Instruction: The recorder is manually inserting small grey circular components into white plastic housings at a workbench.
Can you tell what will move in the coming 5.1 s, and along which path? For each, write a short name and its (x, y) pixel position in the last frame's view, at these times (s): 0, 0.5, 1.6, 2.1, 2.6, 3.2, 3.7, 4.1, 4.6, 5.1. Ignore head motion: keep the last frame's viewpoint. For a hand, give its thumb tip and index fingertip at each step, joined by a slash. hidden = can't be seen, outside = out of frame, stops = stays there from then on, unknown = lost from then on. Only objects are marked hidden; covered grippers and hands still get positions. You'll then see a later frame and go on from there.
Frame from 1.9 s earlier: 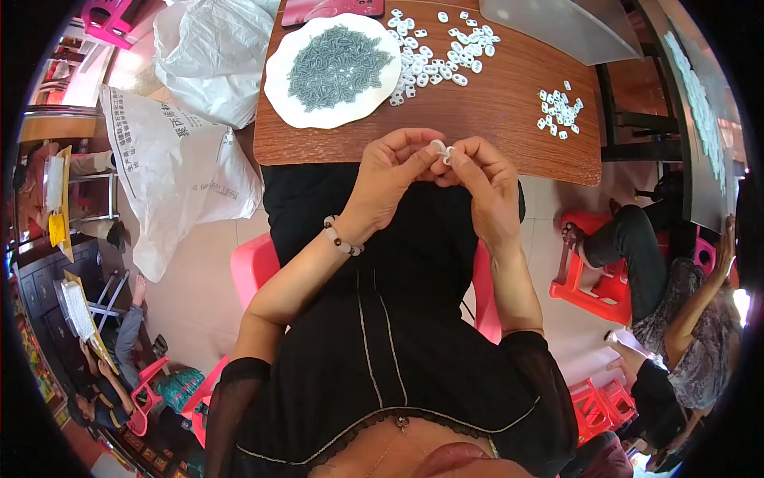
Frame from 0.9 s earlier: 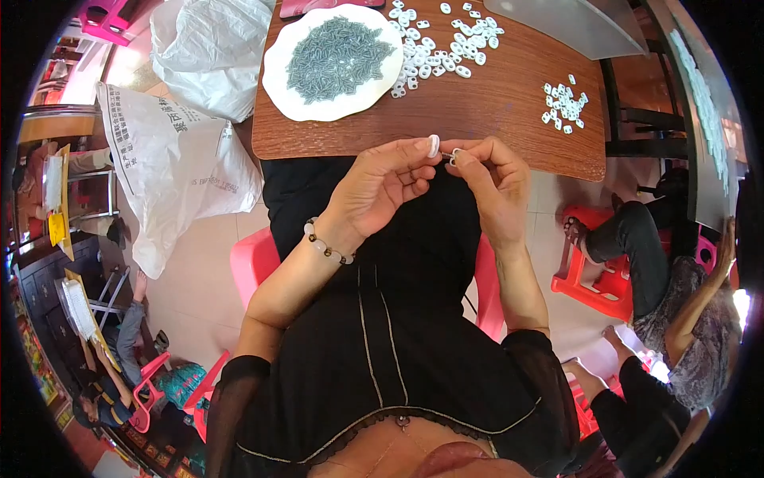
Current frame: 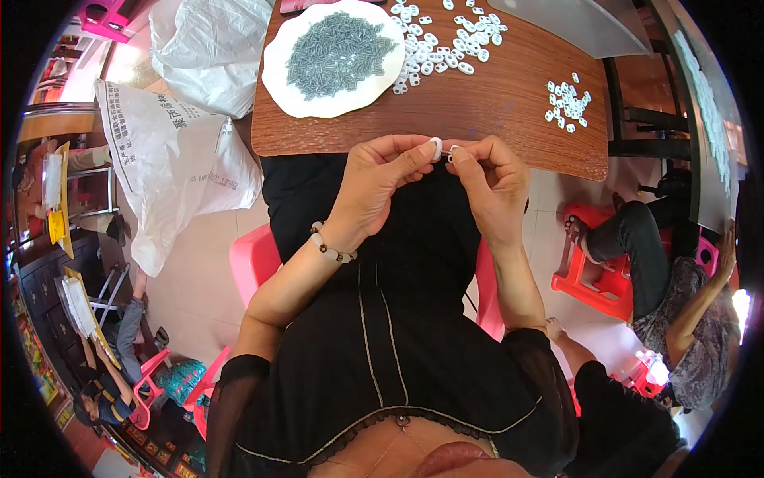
white oval plastic housing: (436, 149) (445, 159) (457, 185) (469, 208) (471, 141) outside hidden hidden hidden hidden
small white plastic insert: (452, 153) (454, 164) (463, 191) hidden hidden hidden hidden hidden hidden hidden
left hand: (426, 147)/(432, 144) (433, 155)/(440, 151) (447, 179)/(453, 183) (460, 208)/(469, 201) (460, 132)/(467, 149) (417, 121)/(431, 143) (415, 119)/(429, 137) (420, 120)/(432, 142) (422, 121)/(433, 143) (394, 113)/(392, 109)
right hand: (460, 153)/(456, 161) (448, 169)/(452, 160) (454, 205)/(441, 159) (457, 223)/(447, 188) (482, 156)/(457, 121) outside outside (470, 57)/(463, 48) (461, 55)/(461, 46) (472, 60)/(476, 58)

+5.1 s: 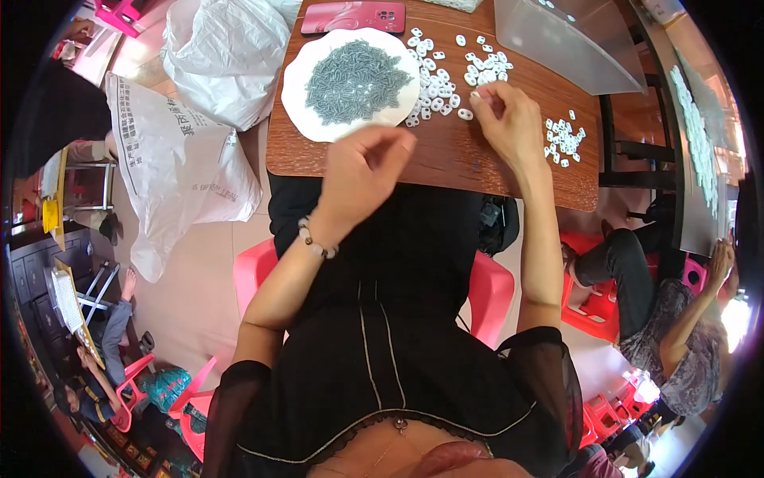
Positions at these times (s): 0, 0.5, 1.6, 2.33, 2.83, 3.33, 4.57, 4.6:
small white plastic insert: (475, 94) (466, 144) (401, 105) (401, 96) hidden hidden (465, 166) (465, 166)
small grey metal spring: hidden hidden hidden hidden (372, 85) hidden (457, 166) (457, 167)
left hand: (408, 146)/(405, 141) (372, 96)/(366, 92) (374, 92)/(371, 89) (369, 85)/(369, 86) (370, 81)/(376, 100) (416, 122)/(418, 126) (449, 162)/(451, 175) (450, 163)/(451, 177)
right hand: (480, 98)/(483, 96) (470, 148)/(474, 144) (407, 109)/(410, 107) (405, 103)/(407, 98) (382, 95)/(382, 86) (428, 125)/(433, 124) (471, 169)/(463, 166) (469, 169)/(462, 168)

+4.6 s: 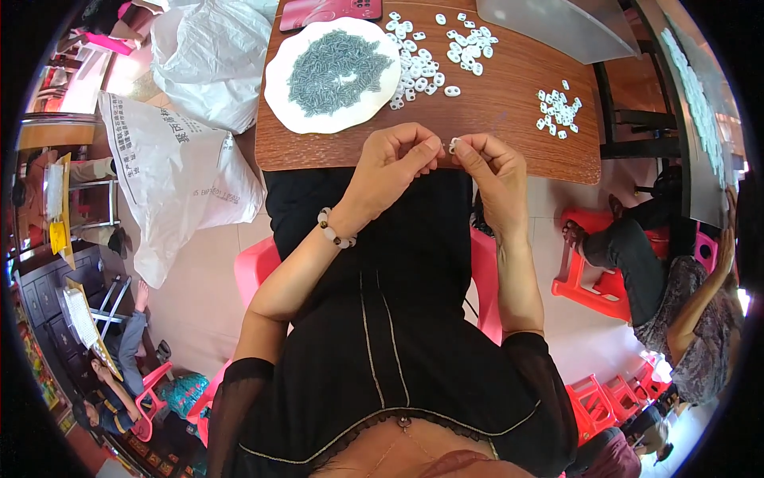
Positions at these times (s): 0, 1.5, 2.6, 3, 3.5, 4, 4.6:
small white plastic insert: (455, 143) (447, 155) (460, 141) (455, 143) (466, 139) (493, 136) (485, 145)
small grey metal spring: (445, 145) (441, 155) (452, 140) (450, 143) (455, 136) (485, 131) (477, 139)
white oval plastic housing: (452, 91) (452, 91) (452, 91) (452, 91) (452, 91) (454, 107) (456, 129)
left hand: (437, 141)/(440, 156) (438, 153)/(437, 160) (445, 133)/(448, 141) (445, 135)/(448, 142) (444, 129)/(444, 134) (453, 94)/(448, 88) (449, 122)/(453, 128)
right hand: (459, 146)/(452, 146) (454, 153)/(451, 157) (466, 141)/(460, 143) (462, 144)/(455, 144) (470, 140)/(462, 142) (502, 138)/(491, 140) (495, 146)/(483, 149)

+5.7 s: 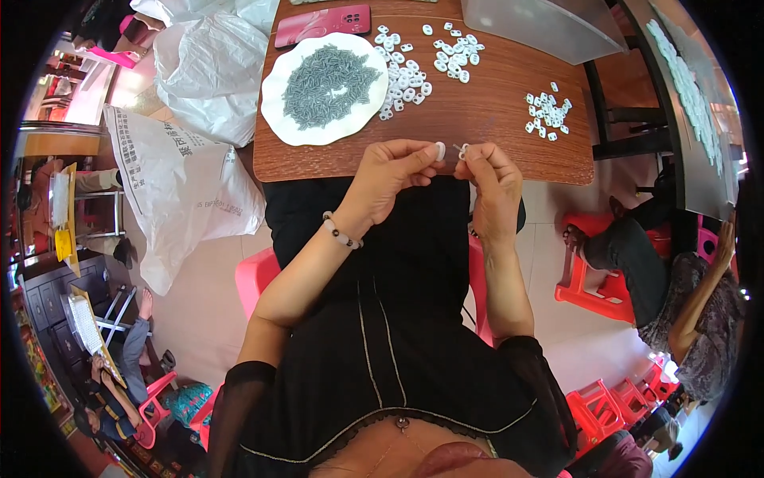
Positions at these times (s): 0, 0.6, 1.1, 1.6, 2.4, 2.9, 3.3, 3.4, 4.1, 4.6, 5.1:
small white plastic insert: (463, 151) (456, 157) (450, 158) (450, 165) (455, 176) (456, 177) (456, 183) (455, 183) hidden hidden hidden
white oval plastic housing: (439, 151) (438, 148) (441, 152) (442, 159) (449, 170) (448, 173) (449, 179) (448, 179) (452, 180) (455, 180) (460, 161)
left hand: (435, 150)/(440, 152) (429, 144)/(436, 148) (435, 150)/(439, 151) (434, 154)/(438, 155) (437, 164)/(445, 173) (442, 171)/(448, 179) (442, 178)/(448, 186) (442, 178)/(448, 185) (445, 181)/(451, 188) (448, 181)/(454, 187) (450, 159)/(459, 169)
right hand: (473, 150)/(464, 155) (461, 155)/(461, 167) (455, 157)/(456, 167) (448, 167)/(447, 154) (455, 182)/(435, 156) (454, 187)/(434, 156) (455, 194)/(435, 162) (454, 195)/(433, 161) (457, 192)/(433, 169) (457, 189)/(436, 171) (470, 168)/(442, 150)

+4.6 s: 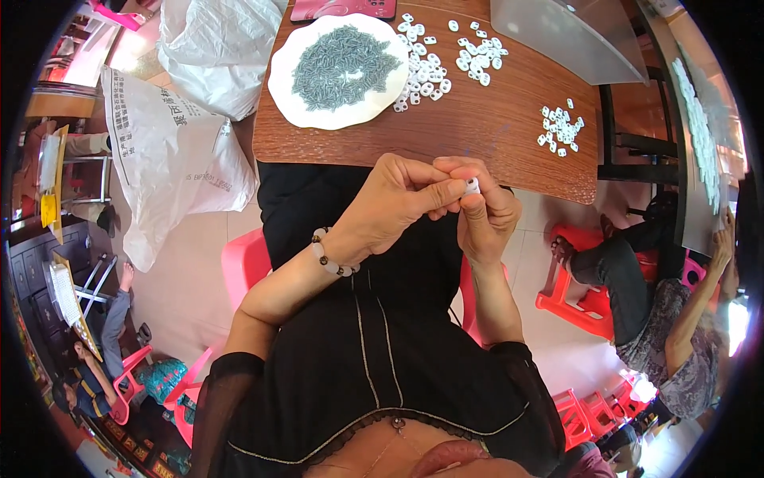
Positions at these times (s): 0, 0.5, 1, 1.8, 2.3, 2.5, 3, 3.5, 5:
white oval plastic housing: (472, 186) (476, 167) (481, 159) (473, 163) (499, 141) (611, 50) hidden hidden hidden
small white plastic insert: hidden hidden hidden hidden hidden hidden hidden (436, 97) (443, 158)
left hand: (463, 186)/(467, 193) (466, 163)/(473, 174) (471, 154)/(475, 168) (463, 161)/(468, 170) (449, 144)/(453, 167) (426, 134)/(430, 158) (427, 136)/(430, 160) (428, 138)/(431, 161) (440, 157)/(439, 166)
right hand: (472, 196)/(450, 173) (486, 175)/(457, 152) (500, 171)/(469, 133) (486, 172)/(457, 148) (506, 142)/(490, 117) (602, 52)/(598, 38) (544, 42)/(547, 37) (441, 101)/(445, 90) (445, 165)/(445, 160)

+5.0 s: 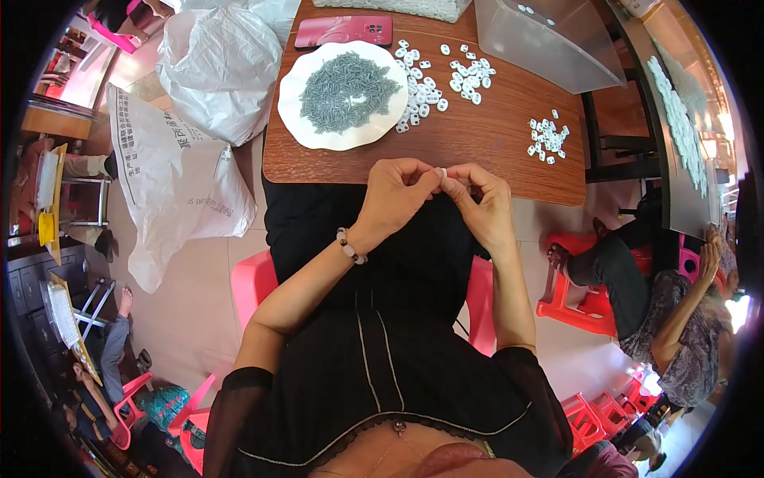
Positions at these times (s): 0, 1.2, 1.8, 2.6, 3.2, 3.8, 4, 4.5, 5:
small white plastic insert: (443, 173) (454, 172) (449, 165) (436, 126) (461, 143) (455, 148) (456, 149) (452, 151) (461, 164)
small grey metal spring: hidden hidden hidden (423, 129) hidden hidden hidden hidden (452, 162)
left hand: (440, 173)/(440, 182) (358, 110)/(355, 109) (356, 95)/(353, 97) (413, 133)/(416, 134) (448, 157)/(450, 152) (449, 163)/(447, 158) (449, 163)/(448, 160) (446, 165)/(445, 162) (438, 158)/(440, 159)
right hand: (446, 180)/(445, 175) (458, 172)/(454, 177) (453, 164)/(449, 170) (437, 130)/(439, 129) (464, 150)/(467, 147) (462, 152)/(460, 152) (461, 154)/(459, 154) (459, 155)/(455, 156) (465, 164)/(463, 170)

